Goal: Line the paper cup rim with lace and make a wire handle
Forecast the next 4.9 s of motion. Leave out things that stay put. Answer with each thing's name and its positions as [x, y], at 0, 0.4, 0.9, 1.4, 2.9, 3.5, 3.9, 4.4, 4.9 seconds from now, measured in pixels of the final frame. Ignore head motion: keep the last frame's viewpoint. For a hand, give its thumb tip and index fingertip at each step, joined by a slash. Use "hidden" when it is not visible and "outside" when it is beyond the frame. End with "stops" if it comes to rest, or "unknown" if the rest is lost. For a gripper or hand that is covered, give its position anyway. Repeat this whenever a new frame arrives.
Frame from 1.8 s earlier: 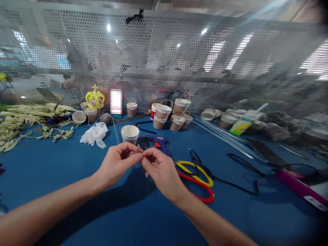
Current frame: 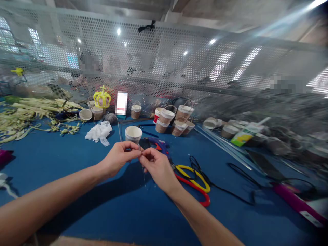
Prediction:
thin twisted metal wire: [143, 168] [138, 166] [131, 186] [130, 181] [121, 178] [122, 174] [125, 176] [125, 180] [123, 177]
left hand: [145, 152]/[140, 152] [140, 153]/[136, 155] [141, 169]/[137, 171] [141, 166]/[136, 167] [138, 165]/[135, 164] [139, 163]/[134, 166] [139, 164]/[135, 165] [139, 161]/[136, 165] [137, 159]/[135, 163]
right hand: [138, 155]/[141, 159] [139, 154]/[139, 150] [138, 161]/[139, 164] [140, 153]/[140, 160] [138, 155]/[144, 163] [137, 157]/[143, 165] [140, 153]/[137, 156] [139, 155]/[142, 163] [140, 155]/[142, 163]

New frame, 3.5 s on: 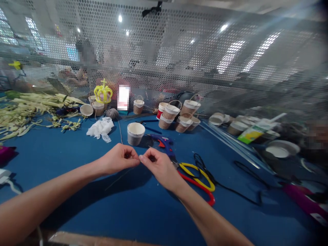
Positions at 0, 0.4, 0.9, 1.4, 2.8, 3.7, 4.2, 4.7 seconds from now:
thin twisted metal wire: [125, 173] [127, 176] [127, 179] [125, 176] [129, 166] [123, 169] [124, 167] [127, 167]
left hand: [142, 162]/[136, 165] [142, 164]/[137, 163] [142, 161]/[139, 164] [140, 158]/[138, 162] [140, 148]/[132, 152] [140, 150]/[131, 155] stops
right hand: [139, 156]/[146, 163] [143, 152]/[140, 155] [142, 154]/[145, 161] [143, 154]/[145, 161] [135, 142]/[139, 146] [135, 145]/[140, 151] stops

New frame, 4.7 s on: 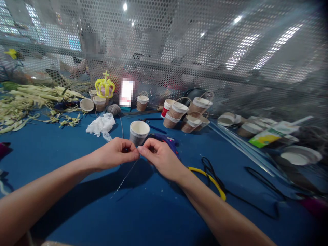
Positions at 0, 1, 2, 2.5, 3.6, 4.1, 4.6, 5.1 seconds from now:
thin twisted metal wire: [129, 174] [140, 168] [140, 168] [140, 163] [142, 165] [148, 173] [144, 166] [144, 167]
left hand: [142, 156]/[134, 161] [139, 142]/[134, 145] [139, 145]/[135, 147] [139, 146]/[135, 147] [141, 146]/[135, 149] [140, 148]/[136, 150] [141, 147]/[136, 149] [140, 149]/[138, 151]
right hand: [138, 147]/[145, 154] [135, 151]/[135, 154] [135, 153]/[138, 155] [135, 153]/[140, 154] [135, 155]/[140, 155] [138, 154]/[142, 155] [137, 151]/[142, 153] [139, 157]/[140, 157]

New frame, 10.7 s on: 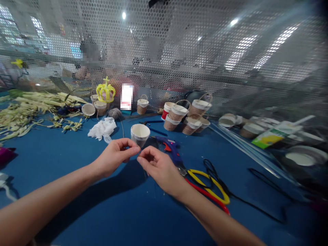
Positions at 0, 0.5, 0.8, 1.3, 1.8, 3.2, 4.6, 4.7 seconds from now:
thin twisted metal wire: [143, 167] [146, 175] [144, 168] [143, 168] [142, 166] [143, 168] stops

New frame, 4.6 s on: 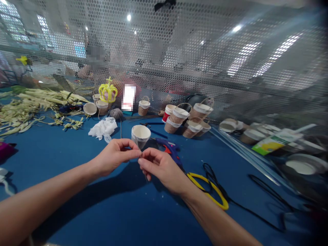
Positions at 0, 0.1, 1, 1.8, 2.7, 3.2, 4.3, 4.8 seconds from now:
thin twisted metal wire: [143, 169] [144, 171] [144, 170] [144, 169] [141, 164] [142, 178] [132, 185] [133, 186]
left hand: [143, 153]/[137, 155] [143, 155]/[137, 156] [141, 151]/[138, 155] [143, 154]/[137, 153] [145, 161]/[138, 161] [147, 174]/[141, 173] [144, 167]/[138, 172] [147, 168]/[140, 172]
right hand: [137, 160]/[141, 163] [138, 162]/[142, 164] [137, 160]/[142, 162] [137, 160]/[141, 160] [143, 154]/[141, 150] [141, 154]/[146, 161] [142, 156]/[147, 163] [142, 157]/[146, 161]

